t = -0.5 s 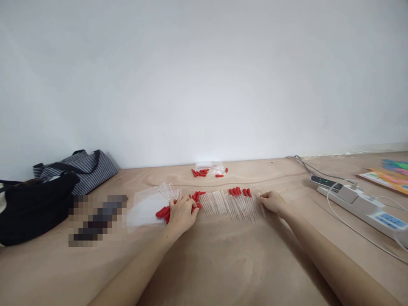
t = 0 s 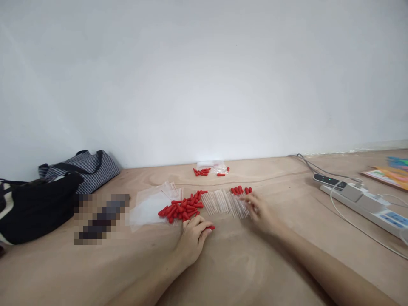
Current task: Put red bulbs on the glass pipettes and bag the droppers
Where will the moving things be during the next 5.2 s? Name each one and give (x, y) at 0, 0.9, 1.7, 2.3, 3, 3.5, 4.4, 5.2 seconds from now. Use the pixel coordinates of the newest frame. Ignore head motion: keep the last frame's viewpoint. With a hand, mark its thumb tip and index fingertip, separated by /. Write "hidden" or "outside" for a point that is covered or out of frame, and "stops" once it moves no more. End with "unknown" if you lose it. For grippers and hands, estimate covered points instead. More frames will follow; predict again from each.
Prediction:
red rubber bulb: (211, 228) (209, 228) (210, 235) (207, 231) (250, 192) stops
clear glass pipette: (243, 201) (218, 228) (219, 233) (218, 229) (255, 207) stops
clear glass pipette: hidden hidden hidden hidden hidden hidden (265, 203) (220, 224)
left hand: (209, 230)/(214, 228) (209, 229)/(210, 233) (212, 234)/(212, 240) (210, 232)/(211, 236) (195, 219)/(196, 214) (195, 218)/(195, 218) (209, 226)/(212, 227) (208, 223)/(213, 222)
right hand: (246, 203)/(240, 201) (224, 231)/(217, 234) (225, 232)/(223, 236) (226, 230)/(223, 231) (252, 200)/(252, 193) (255, 195)/(259, 199) (262, 193)/(263, 200) (225, 228)/(222, 228)

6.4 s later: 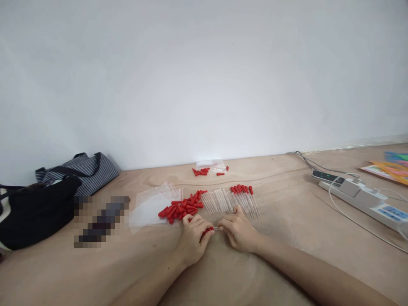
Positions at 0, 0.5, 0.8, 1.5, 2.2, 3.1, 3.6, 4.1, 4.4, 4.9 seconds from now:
red rubber bulb: (209, 229) (207, 224) (251, 180) (252, 182) (252, 186) (255, 188) stops
clear glass pipette: (219, 228) (218, 223) (259, 192) (258, 194) (258, 198) (260, 201) stops
clear glass pipette: hidden hidden hidden hidden hidden hidden (261, 201) (237, 206) (224, 225) (222, 222)
left hand: (212, 230)/(213, 235) (209, 227)/(210, 224) (196, 218)/(197, 213) (198, 220)/(199, 219) (199, 220)/(200, 220) (196, 215)/(197, 213) (201, 205)/(203, 206) (210, 226)/(214, 224) (208, 231)/(211, 228) (210, 225)/(212, 227)
right hand: (224, 227)/(220, 231) (232, 222)/(225, 222) (258, 192)/(254, 190) (259, 194)/(258, 189) (260, 198)/(258, 197) (252, 200)/(256, 207) (260, 190)/(262, 199) (240, 209)/(235, 208) (229, 229)/(224, 229) (228, 226)/(223, 227)

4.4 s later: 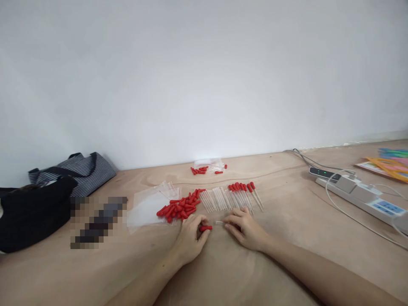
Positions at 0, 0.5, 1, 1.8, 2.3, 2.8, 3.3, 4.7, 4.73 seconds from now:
red rubber bulb: (206, 228) (209, 222) (208, 224) (210, 229) (209, 225) (249, 182) (247, 185) hidden hidden
clear glass pipette: (222, 223) (221, 220) (219, 224) (220, 227) (220, 223) (256, 193) (253, 199) hidden hidden
left hand: (207, 230)/(209, 226) (209, 224)/(211, 225) (211, 225)/(213, 227) (214, 229)/(215, 234) (213, 228)/(214, 229) (196, 215)/(194, 201) (198, 220)/(198, 210) (205, 211)/(207, 211) (206, 214)/(208, 214)
right hand: (228, 227)/(223, 227) (226, 224)/(222, 225) (225, 226)/(219, 228) (225, 226)/(222, 230) (226, 224)/(219, 226) (255, 192)/(253, 191) (252, 195)/(251, 197) (241, 202)/(239, 203) (239, 205)/(236, 204)

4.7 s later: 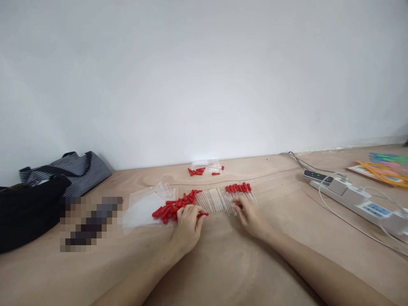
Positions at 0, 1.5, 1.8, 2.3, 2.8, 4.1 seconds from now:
red rubber bulb: (204, 214) (204, 229) (204, 230) (203, 228) (207, 214) (245, 188)
clear glass pipette: (235, 206) (213, 229) (213, 230) (213, 226) (221, 215) hidden
left hand: (202, 215)/(204, 215) (206, 228)/(207, 234) (207, 229)/(207, 236) (205, 228)/(207, 230) (201, 225)/(202, 213) (195, 193)/(191, 193)
right hand: (235, 206)/(231, 206) (219, 227)/(217, 232) (218, 228)/(218, 235) (218, 224)/(219, 231) (223, 221)/(217, 222) (244, 202)/(247, 209)

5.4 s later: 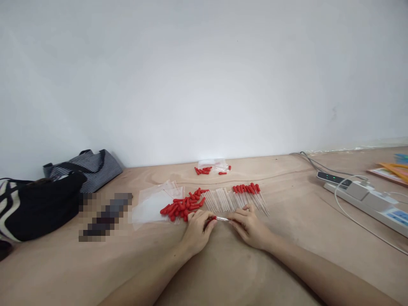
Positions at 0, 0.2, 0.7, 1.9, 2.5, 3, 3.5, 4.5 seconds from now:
red rubber bulb: (212, 218) (211, 219) (211, 218) (213, 225) (212, 222) (249, 189) (247, 189) hidden
clear glass pipette: (223, 219) (222, 221) (222, 219) (222, 225) (222, 223) (254, 200) hidden hidden
left hand: (215, 221)/(216, 223) (214, 221)/(216, 222) (214, 220)/(215, 222) (215, 226)/(216, 231) (212, 222)/(215, 220) (195, 210)/(197, 207) (198, 213)/(199, 211) (200, 199)/(199, 201)
right hand: (232, 222)/(226, 224) (231, 223)/(225, 225) (231, 221)/(226, 224) (228, 224)/(228, 230) (230, 223)/(225, 225) (254, 196)/(251, 194) (249, 196)/(248, 200) (245, 193)/(245, 195)

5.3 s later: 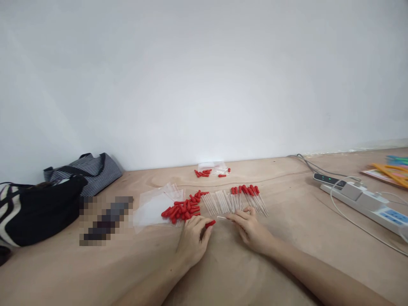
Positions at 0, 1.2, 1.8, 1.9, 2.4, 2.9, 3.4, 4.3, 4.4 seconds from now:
red rubber bulb: (210, 224) (211, 229) (211, 232) (211, 233) (210, 232) (210, 231) (244, 197) (237, 186) (237, 186)
clear glass pipette: (225, 218) (222, 227) (222, 230) (222, 231) (221, 231) (223, 231) (253, 204) (241, 198) (241, 197)
left hand: (211, 227)/(214, 225) (213, 230)/(215, 233) (214, 232)/(215, 237) (215, 233)/(215, 238) (216, 232)/(216, 236) (215, 231)/(214, 230) (202, 223)/(203, 216) (203, 223)/(204, 222) (203, 223)/(203, 222)
right hand: (238, 223)/(225, 221) (233, 228)/(224, 229) (228, 230)/(225, 233) (227, 231)/(226, 235) (227, 229)/(225, 236) (229, 232)/(223, 231) (254, 205)/(250, 204) (240, 195)/(243, 200) (241, 196)/(243, 201)

